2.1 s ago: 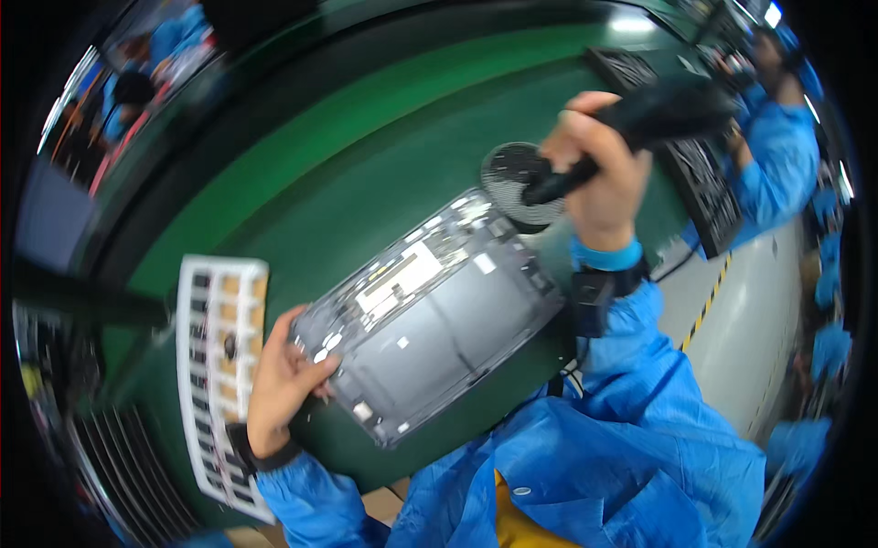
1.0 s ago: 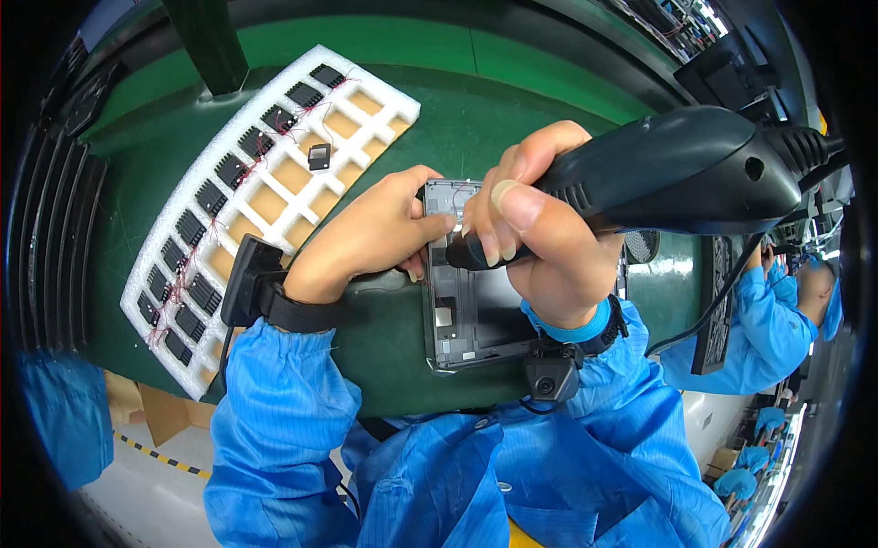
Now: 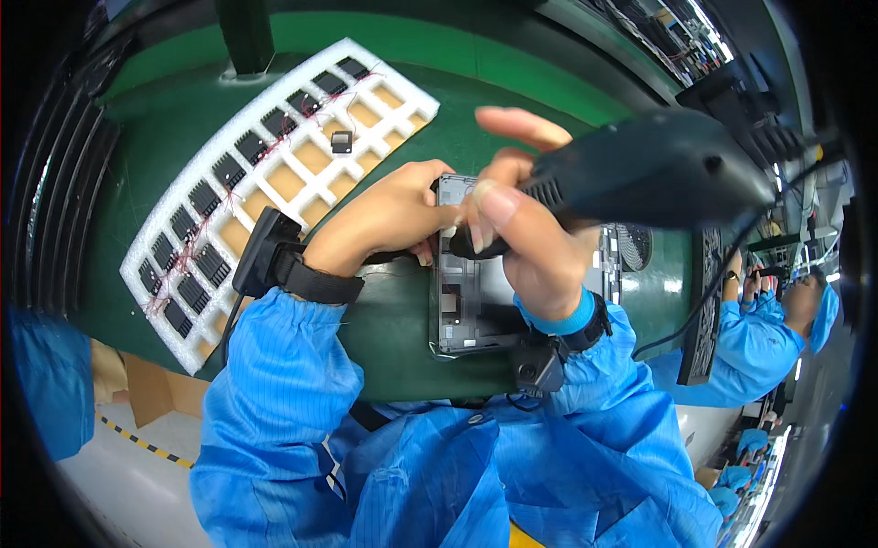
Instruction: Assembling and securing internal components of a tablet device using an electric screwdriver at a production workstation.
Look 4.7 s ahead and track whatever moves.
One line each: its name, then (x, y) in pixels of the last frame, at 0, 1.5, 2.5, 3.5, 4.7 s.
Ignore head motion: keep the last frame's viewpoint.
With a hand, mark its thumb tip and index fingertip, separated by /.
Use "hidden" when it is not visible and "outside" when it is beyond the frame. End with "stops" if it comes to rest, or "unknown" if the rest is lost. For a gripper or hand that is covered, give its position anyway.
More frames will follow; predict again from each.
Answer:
open tablet chassis: (497, 281) (516, 271) (509, 268) (486, 45) (473, 35)
black electric screwdriver: (624, 178) (716, 243) (723, 244) (722, 245) (658, 145)
left hand: (464, 211)/(456, 198) (436, 234)/(433, 181) (434, 284)/(396, 277) (413, 9)/(406, 12) (525, 201)/(510, 210)
right hand: (490, 196)/(485, 133) (703, 218)/(704, 221) (698, 220)/(701, 225) (694, 225)/(699, 226) (603, 149)/(614, 142)

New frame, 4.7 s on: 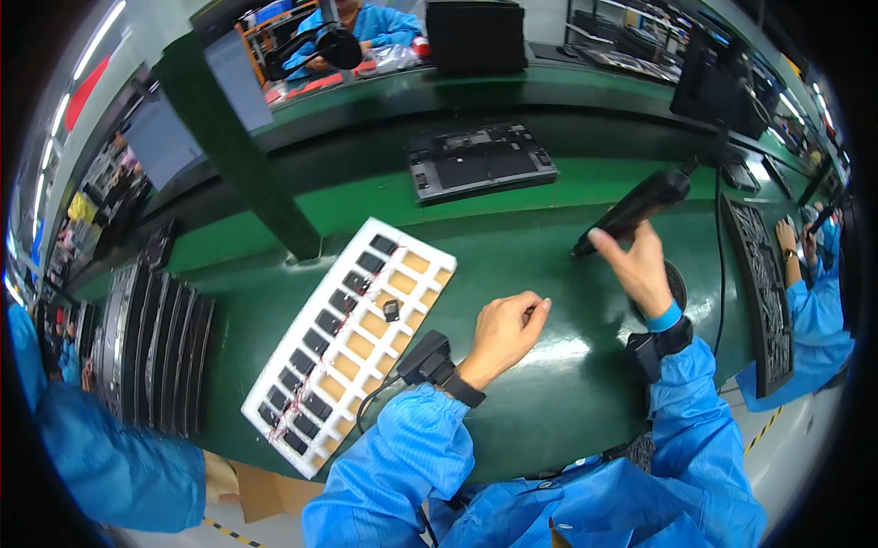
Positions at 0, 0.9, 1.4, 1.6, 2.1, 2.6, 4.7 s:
left hand: (547, 304)/(539, 313) (516, 314)/(508, 315) (525, 309)/(514, 315) (504, 301)/(497, 298) (524, 313)/(520, 303) (530, 308)/(527, 292) (507, 313)/(507, 309)
right hand: (596, 232)/(607, 217) (518, 323)/(526, 317) (521, 318)/(527, 312) (528, 302)/(536, 292) (531, 320)/(536, 304) (560, 305)/(557, 286) (599, 513)/(589, 516)

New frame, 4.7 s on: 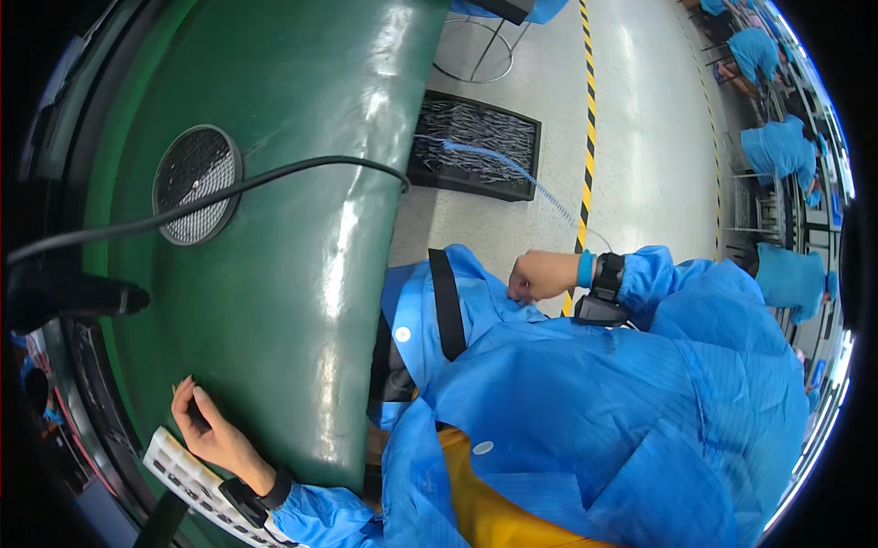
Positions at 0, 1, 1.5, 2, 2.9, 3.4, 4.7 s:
left hand: (197, 392)/(194, 385) (242, 389)/(236, 383) (510, 291)/(498, 275) (516, 274)/(503, 278) (505, 267)/(487, 274) (514, 251)/(499, 253) (496, 264)/(482, 267)
right hand: (514, 294)/(512, 301) (518, 309)/(519, 299) (514, 265)/(525, 266) (529, 287)/(523, 278) (522, 294)/(527, 285) (503, 290)/(492, 284) (522, 309)/(519, 307)

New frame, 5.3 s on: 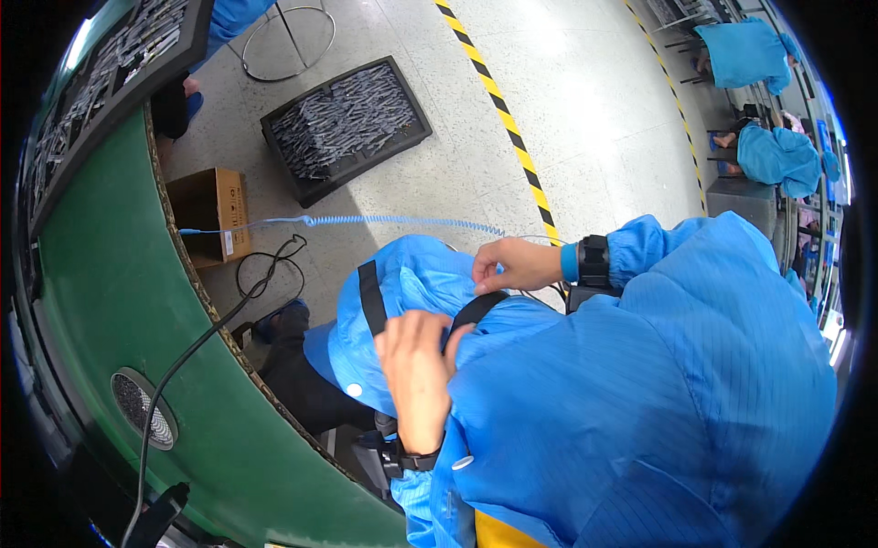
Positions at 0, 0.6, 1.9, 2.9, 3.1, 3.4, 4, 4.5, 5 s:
slim black stick: hidden hidden hidden (312, 523) (351, 541) (331, 518) (328, 511) (278, 496) hidden
left hand: (455, 325)/(432, 319) (430, 353)/(401, 336) (378, 287)/(368, 283) (362, 510)/(351, 497) (395, 531)/(393, 520) outside outside (242, 519)/(260, 507) (243, 503)/(261, 499)
right hand: (478, 292)/(479, 282) (472, 254)/(475, 246) (406, 276)/(395, 274) (299, 544)/(294, 539) outside (324, 521)/(314, 521) (324, 514)/(318, 514) (267, 500)/(269, 496) (287, 494)/(286, 489)

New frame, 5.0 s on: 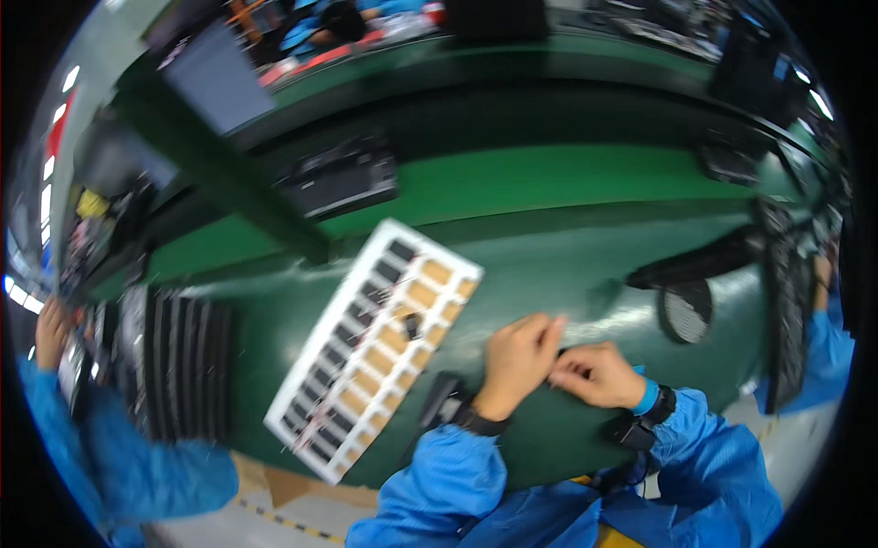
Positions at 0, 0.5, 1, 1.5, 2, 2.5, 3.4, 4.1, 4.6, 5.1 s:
open tablet chassis: (727, 160) (727, 160) (727, 160) (727, 160) (727, 160) (727, 160) (727, 160) (727, 160) (701, 157) (697, 148)
left hand: (561, 320)/(543, 336) (539, 310)/(525, 333) (553, 303)/(537, 323) (548, 297)/(536, 318) (547, 302)/(536, 319) (532, 308)/(528, 326) (509, 321)/(507, 321) (687, 156)/(683, 162) (669, 130)/(674, 129) (638, 156)/(635, 156)
right hand: (559, 388)/(556, 383) (605, 493)/(607, 471) (599, 493)/(613, 462) (595, 484)/(598, 476) (591, 495)/(584, 479) (534, 303)/(536, 312) (522, 317)/(522, 312) (524, 304)/(526, 278) (531, 324)/(526, 298) (529, 321)/(522, 300)

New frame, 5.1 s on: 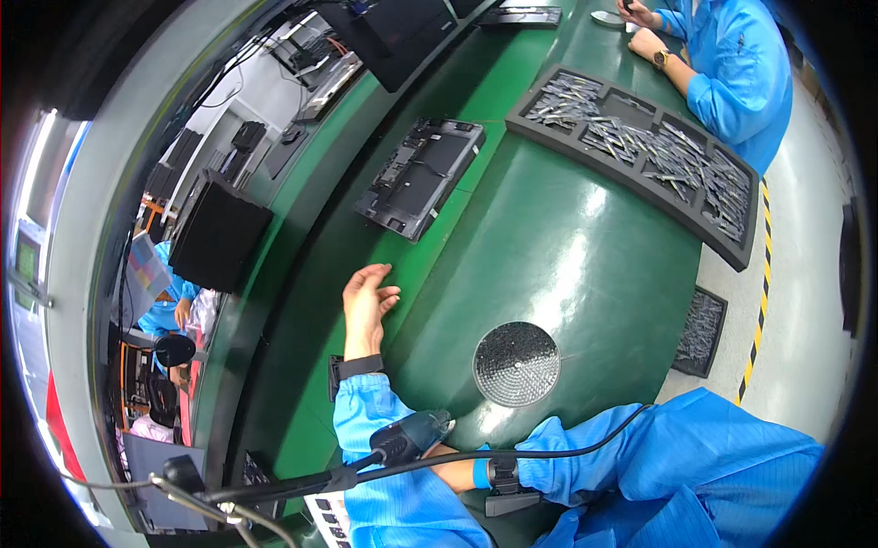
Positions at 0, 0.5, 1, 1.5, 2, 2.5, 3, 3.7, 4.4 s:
open tablet chassis: (420, 177) (418, 185) (414, 192) (414, 192) (414, 192) (414, 192) (414, 192) (414, 192) (396, 208)
left hand: (382, 267)/(384, 265) (381, 232)/(359, 218) (390, 373)/(393, 359) (395, 483)/(404, 481) (419, 454)/(416, 449) (415, 462)/(404, 456) (415, 469)/(403, 464) (354, 387)/(354, 380) (377, 249)/(378, 267)
right hand: (411, 489)/(400, 477) (419, 494)/(409, 486) (415, 480)/(413, 473) (415, 479)/(413, 474) (430, 459)/(420, 456) (433, 444)/(435, 444) (430, 450)/(429, 450) (419, 469)/(414, 470) (410, 482)/(407, 468)

